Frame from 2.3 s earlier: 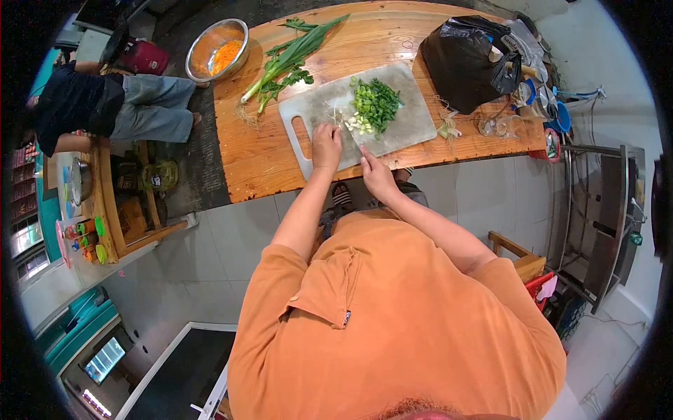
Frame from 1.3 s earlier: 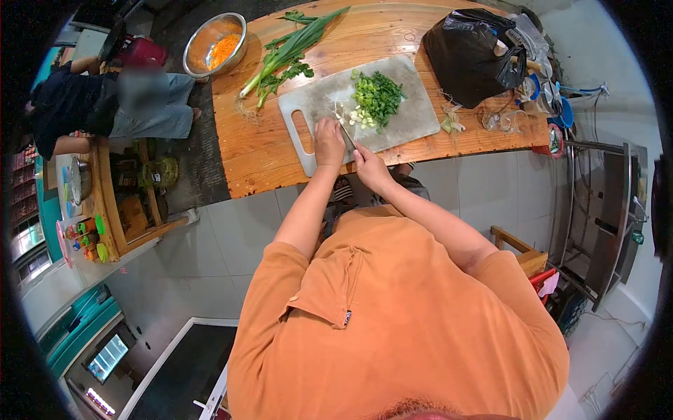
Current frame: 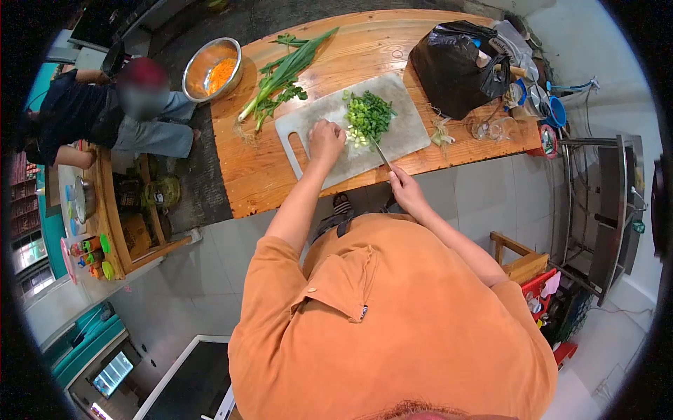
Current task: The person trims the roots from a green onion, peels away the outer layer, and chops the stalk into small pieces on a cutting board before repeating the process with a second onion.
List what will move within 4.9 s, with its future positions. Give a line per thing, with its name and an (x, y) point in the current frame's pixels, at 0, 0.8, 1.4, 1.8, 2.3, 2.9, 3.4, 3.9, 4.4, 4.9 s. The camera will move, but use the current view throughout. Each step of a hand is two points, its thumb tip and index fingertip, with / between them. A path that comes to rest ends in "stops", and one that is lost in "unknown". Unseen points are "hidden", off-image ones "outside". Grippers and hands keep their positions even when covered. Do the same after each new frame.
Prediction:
small kitchen knife: (383, 156) (361, 156) (353, 153) (355, 156) (354, 154) (351, 153) (358, 155) (370, 154) (392, 139) (397, 124)
left hand: (343, 131)/(339, 133) (339, 139)/(337, 135) (340, 138)/(336, 139) (339, 139)/(336, 139) (340, 139)/(336, 139) (338, 139)/(335, 139) (339, 140)/(335, 141) (333, 157)/(329, 156) (305, 162)/(311, 172) (243, 153)/(241, 153)
right hand: (391, 173)/(389, 164) (369, 170)/(368, 162) (361, 168)/(359, 158) (363, 171)/(363, 161) (360, 168)/(359, 158) (357, 165)/(357, 157) (365, 169)/(364, 160) (371, 168)/(376, 155) (392, 154)/(401, 155) (398, 140)/(410, 143)

